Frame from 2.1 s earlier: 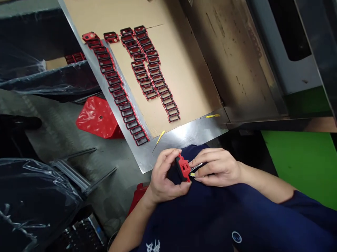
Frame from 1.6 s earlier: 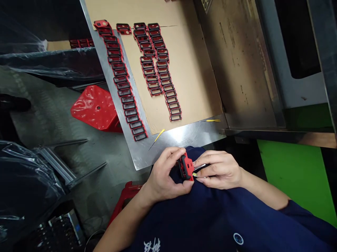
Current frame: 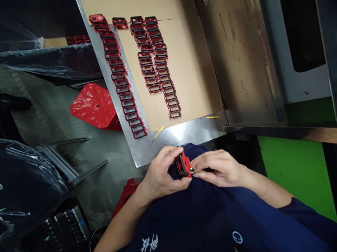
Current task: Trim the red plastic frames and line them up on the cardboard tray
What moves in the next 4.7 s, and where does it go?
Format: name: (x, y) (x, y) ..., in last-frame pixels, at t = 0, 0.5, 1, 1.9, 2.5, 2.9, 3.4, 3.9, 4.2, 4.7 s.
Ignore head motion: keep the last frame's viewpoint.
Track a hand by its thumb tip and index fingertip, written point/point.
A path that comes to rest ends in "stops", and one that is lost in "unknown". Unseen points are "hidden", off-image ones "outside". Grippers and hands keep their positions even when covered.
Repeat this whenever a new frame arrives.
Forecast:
left hand: (187, 174)/(187, 149) (188, 176)/(188, 151) (186, 175)/(184, 152) (189, 173)/(187, 150) (190, 175)/(187, 151) stops
right hand: (197, 177)/(196, 174) (202, 178)/(199, 179) (201, 173)/(202, 172) (200, 179)/(199, 177) (199, 178)/(197, 177) (200, 176)/(199, 176) (200, 176)/(205, 179) (202, 176)/(207, 177) (200, 179)/(205, 179) (200, 179)/(204, 180)

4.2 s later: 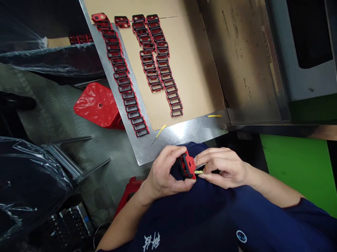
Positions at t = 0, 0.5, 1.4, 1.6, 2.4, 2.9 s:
red and black plastic frame: (188, 165) (188, 165) (175, 159) (172, 157) (129, 54) hidden
small metal clippers: (200, 168) (200, 168) (204, 145) (202, 132) (198, 129) (197, 127)
left hand: (192, 175)/(189, 150) (193, 175)/(190, 150) (183, 175)/(170, 145) (179, 174)/(165, 145) (137, 47)/(129, 48) (127, 20)/(117, 18)
right hand: (202, 176)/(207, 177) (202, 176)/(206, 177) (207, 150)/(209, 147) (201, 135)/(202, 133) (197, 132)/(199, 127) (196, 131)/(197, 126)

